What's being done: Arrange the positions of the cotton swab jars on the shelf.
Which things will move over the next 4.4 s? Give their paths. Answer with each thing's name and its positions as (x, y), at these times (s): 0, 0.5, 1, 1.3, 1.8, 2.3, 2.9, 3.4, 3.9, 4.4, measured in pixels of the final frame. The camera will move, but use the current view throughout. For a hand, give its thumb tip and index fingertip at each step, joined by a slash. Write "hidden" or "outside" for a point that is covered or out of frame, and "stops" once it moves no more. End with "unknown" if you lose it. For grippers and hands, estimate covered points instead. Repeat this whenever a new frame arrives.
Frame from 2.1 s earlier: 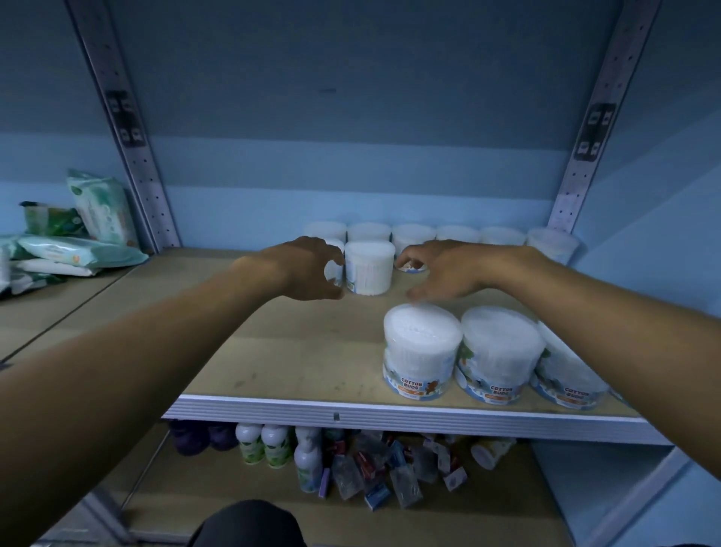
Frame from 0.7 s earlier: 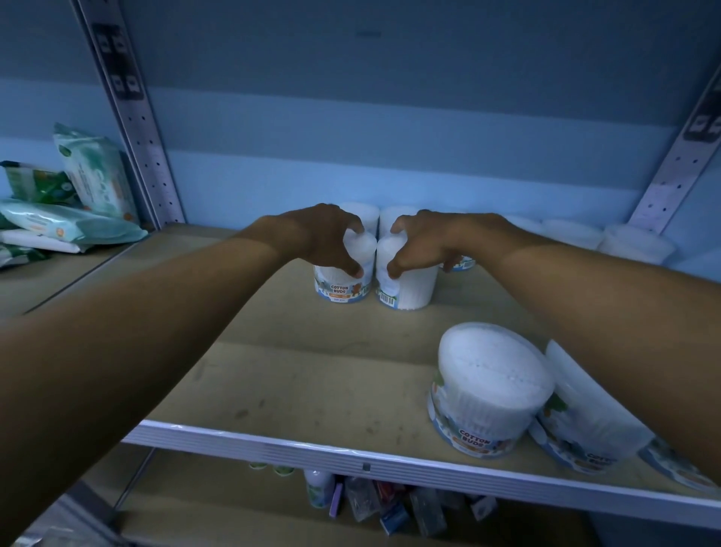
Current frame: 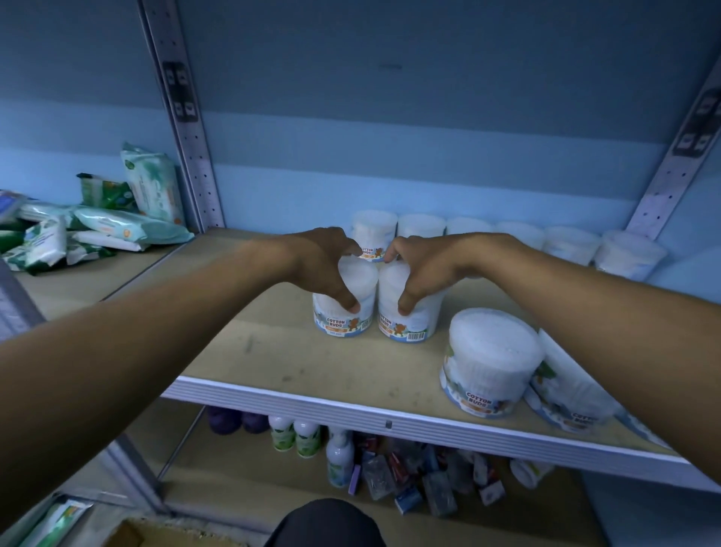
cotton swab jar: (344, 300) (333, 313) (332, 321) (324, 331) (321, 344) (326, 342) (318, 331) stops
cotton swab jar: (409, 305) (404, 318) (405, 327) (400, 340) (401, 355) (403, 356) (402, 337) stops
left hand: (360, 304)/(363, 248) (363, 303)/(346, 255) (362, 313)/(339, 271) (355, 325)/(328, 288) (356, 346)/(322, 303) (355, 336)/(331, 294) (408, 269)/(398, 243) (563, 303)/(555, 272) (596, 343)/(591, 305) (625, 257)/(619, 236)
right hand: (399, 311)/(387, 257) (367, 305)/(385, 259) (387, 321)/(394, 285) (385, 337)/(389, 295) (387, 358)/(388, 311) (389, 360)/(381, 308) (411, 318)/(409, 260) (624, 336)/(620, 283) (685, 354)/(682, 307) (682, 293)/(678, 260)

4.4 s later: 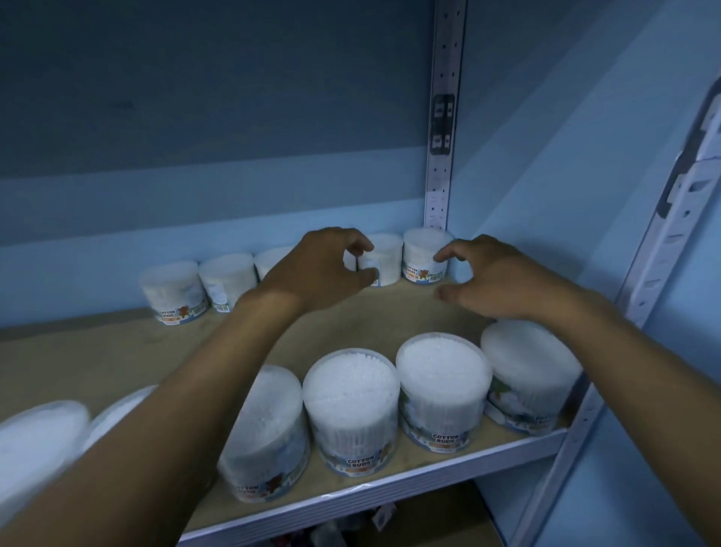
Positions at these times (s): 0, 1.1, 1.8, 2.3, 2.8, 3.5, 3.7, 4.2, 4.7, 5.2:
cotton swab jar: (382, 259) (379, 262) (380, 263) (382, 269) (387, 287) (389, 312) (389, 311) (396, 316) (398, 317) (407, 318)
cotton swab jar: (426, 255) (424, 260) (429, 265) (434, 274) (444, 290) (451, 303) (451, 303) (458, 306) (461, 306) (472, 306)
left hand: (378, 271)/(375, 249) (396, 253)/(387, 224) (396, 259)/(385, 232) (399, 262)/(388, 237) (413, 280)/(392, 251) (431, 297)/(389, 269) (421, 303)/(401, 256) (428, 311)/(407, 277) (428, 313)/(411, 280) (441, 315)/(416, 285)
right hand: (435, 291)/(432, 257) (408, 262)/(415, 224) (417, 264)/(415, 227) (426, 269)/(421, 238) (431, 287)/(423, 253) (442, 304)/(423, 265) (429, 293)/(427, 255) (453, 308)/(430, 270) (447, 308)/(439, 269) (468, 318)/(438, 281)

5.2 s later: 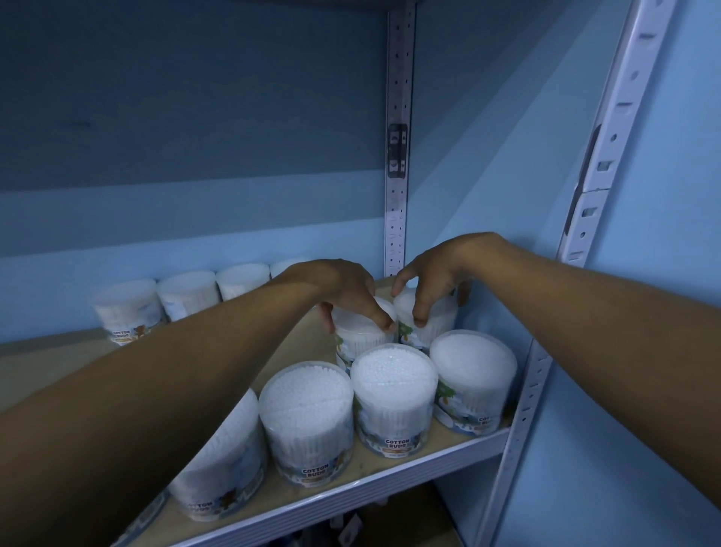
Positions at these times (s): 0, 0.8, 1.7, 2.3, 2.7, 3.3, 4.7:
cotton swab jar: (242, 280) (242, 280) (242, 280) (242, 280) (242, 280) (242, 293) (238, 316)
cotton swab jar: (287, 267) (287, 267) (287, 267) (287, 267) (287, 267) (288, 284) (290, 305)
cotton swab jar: (427, 318) (435, 318) (446, 315) (446, 315) hidden hidden hidden
left hand: (395, 326)/(374, 299) (405, 339)/(376, 308) (279, 327)/(269, 314) (244, 327)/(238, 300) (259, 274)/(253, 241) (275, 278)/(260, 254) (263, 311)/(263, 282)
right hand: (420, 329)/(395, 294) (430, 337)/(404, 300) (329, 341)/(322, 310) (287, 327)/(278, 297) (285, 282)/(283, 250) (280, 278)/(290, 243) (286, 304)/(280, 276)

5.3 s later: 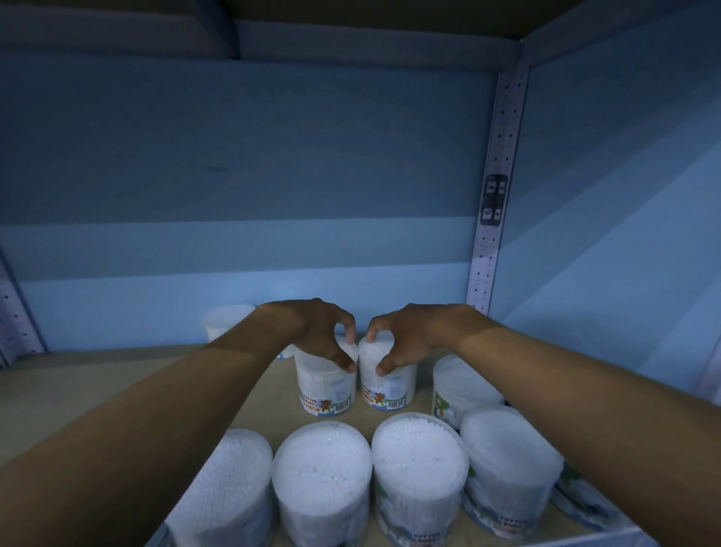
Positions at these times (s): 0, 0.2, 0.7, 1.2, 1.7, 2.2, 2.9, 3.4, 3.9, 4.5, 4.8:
cotton swab jar: (226, 320) (226, 320) (226, 320) (226, 320) (226, 320) (226, 320) (226, 320) (226, 320) (227, 339) stops
cotton swab jar: (284, 326) (284, 326) (284, 326) (284, 326) (284, 326) (284, 326) (284, 326) (284, 326) (267, 332) stops
cotton swab jar: (327, 380) (325, 388) (322, 400) stops
cotton swab jar: (388, 373) (389, 381) (394, 389) (396, 390) (396, 390) (396, 393) (398, 394) (382, 403) stops
left hand: (360, 366)/(355, 343) (358, 375)/(354, 351) (358, 398)/(355, 370) (359, 403)/(344, 363) (355, 395)/(343, 355) (355, 398)/(344, 358) (354, 395)/(344, 358) (292, 357)/(281, 338) (248, 344)/(248, 308) (249, 329)/(244, 306) (248, 330)/(243, 309)
right hand: (375, 371)/(367, 337) (378, 382)/(368, 346) (388, 405)/(369, 363) (371, 404)/(369, 354) (366, 397)/(369, 353) (373, 403)/(367, 362) (365, 383)/(370, 365) (335, 350)/(339, 345) (286, 335)/(291, 301) (264, 329)/(278, 295) (268, 328)/(275, 294)

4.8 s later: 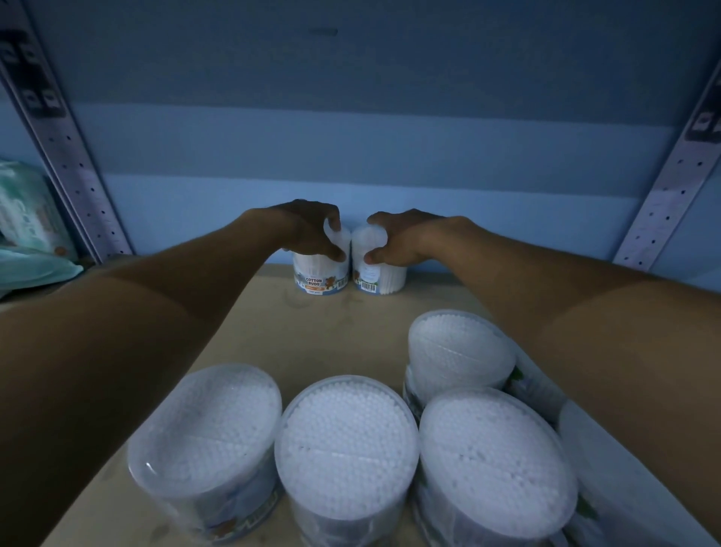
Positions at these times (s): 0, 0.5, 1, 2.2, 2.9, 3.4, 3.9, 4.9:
cotton swab jar: (321, 263) (312, 281) (292, 311) (260, 340) (253, 346) (255, 347) (255, 347) hidden
cotton swab jar: (379, 262) (375, 279) (367, 313) (360, 334) stops
cotton swab jar: (539, 386) (539, 386) (539, 386) (539, 386) (539, 386) (539, 386) (539, 386) (572, 363)
left hand: (343, 255)/(336, 230) (337, 269)/(330, 241) (318, 296)/(316, 268) (301, 339)/(293, 288) (293, 350)/(288, 294) (295, 355)/(289, 297) (309, 323)/(295, 272) (506, 362)/(470, 308)
right hand: (366, 256)/(373, 216) (367, 276)/(366, 227) (347, 312)/(346, 256) (320, 354)/(340, 294) (306, 356)/(328, 298) (319, 362)/(325, 308) (399, 317)/(385, 281) (556, 391)/(519, 315)

